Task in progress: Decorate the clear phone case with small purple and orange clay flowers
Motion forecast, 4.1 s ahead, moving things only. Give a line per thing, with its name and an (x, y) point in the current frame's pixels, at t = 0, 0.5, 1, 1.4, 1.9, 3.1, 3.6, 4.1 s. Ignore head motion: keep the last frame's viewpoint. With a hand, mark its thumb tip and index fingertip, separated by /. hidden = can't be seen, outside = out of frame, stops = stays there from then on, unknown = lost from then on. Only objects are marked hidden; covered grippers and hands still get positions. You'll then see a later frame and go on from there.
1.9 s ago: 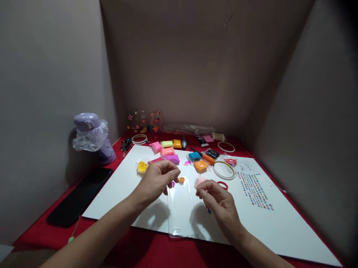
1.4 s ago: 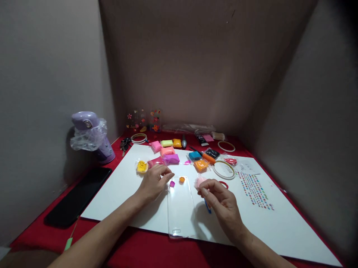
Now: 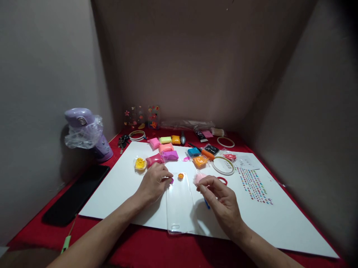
light pink clay packet: (199, 178) (199, 178) (199, 178) (199, 178) (199, 178) (199, 182) (209, 190) (212, 196)
right hand: (202, 186)/(201, 190) (202, 186)/(200, 191) (202, 186)/(200, 190) (200, 185)/(199, 190) (204, 178)/(201, 180) (199, 177)/(199, 178) (202, 175)/(203, 180) (211, 178)/(207, 182)

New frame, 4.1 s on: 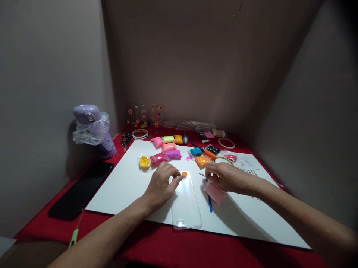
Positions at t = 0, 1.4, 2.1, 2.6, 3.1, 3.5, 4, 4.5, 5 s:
light pink clay packet: (215, 194) (214, 197) (217, 197) (205, 167) (186, 158) stops
blue sculpting tool: (210, 199) (210, 199) (210, 199) (210, 199) (209, 194) (214, 182) (190, 168) (188, 170) (187, 170)
left hand: (181, 175)/(179, 181) (217, 199)/(217, 196) (218, 199)/(218, 197) (209, 166)/(204, 167) (182, 153)/(183, 149) (177, 161)/(176, 164) (184, 195)/(181, 200) (183, 200)/(181, 205) (182, 200)/(180, 206)
right hand: (214, 177)/(211, 180) (223, 195)/(224, 202) (223, 189)/(224, 196) (235, 171)/(236, 185) (214, 197)/(212, 202) (214, 184)/(209, 186) (189, 168)/(190, 170) (187, 174)/(186, 172) (187, 174)/(185, 171)

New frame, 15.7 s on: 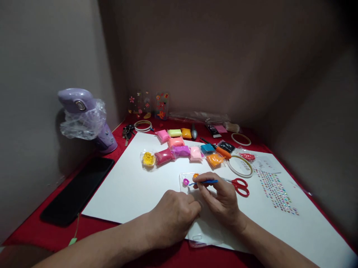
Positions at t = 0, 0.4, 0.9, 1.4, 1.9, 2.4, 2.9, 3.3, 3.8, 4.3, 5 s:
blue sculpting tool: (204, 183) (204, 182) (205, 182) (203, 188) (204, 189) (203, 189) (203, 190) (205, 177) (202, 174) stops
right hand: (201, 186)/(197, 182) (202, 185)/(197, 181) (203, 185)/(199, 180) (197, 189)/(197, 189) (197, 189)/(196, 188) (197, 191)/(195, 189) (196, 191)/(194, 189) (202, 179)/(200, 174) (198, 175)/(196, 173) (198, 175)/(196, 174) (196, 175)/(193, 173)

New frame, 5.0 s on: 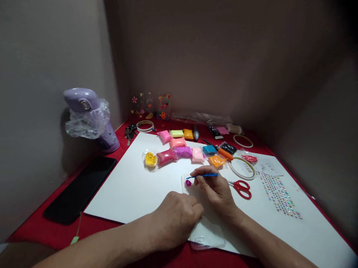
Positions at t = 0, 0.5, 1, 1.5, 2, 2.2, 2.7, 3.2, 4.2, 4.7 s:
blue sculpting tool: (203, 176) (200, 177) (202, 179) (207, 178) (209, 186) (207, 185) (209, 183) (207, 183) (207, 186) (207, 185)
right hand: (199, 177)/(196, 174) (196, 179)/(192, 176) (197, 182)/(192, 177) (203, 179)/(200, 176) (206, 184)/(203, 181) (204, 183)/(201, 180) (205, 181)/(203, 177) (204, 182)/(202, 178) (200, 187)/(198, 184) (202, 186)/(200, 182)

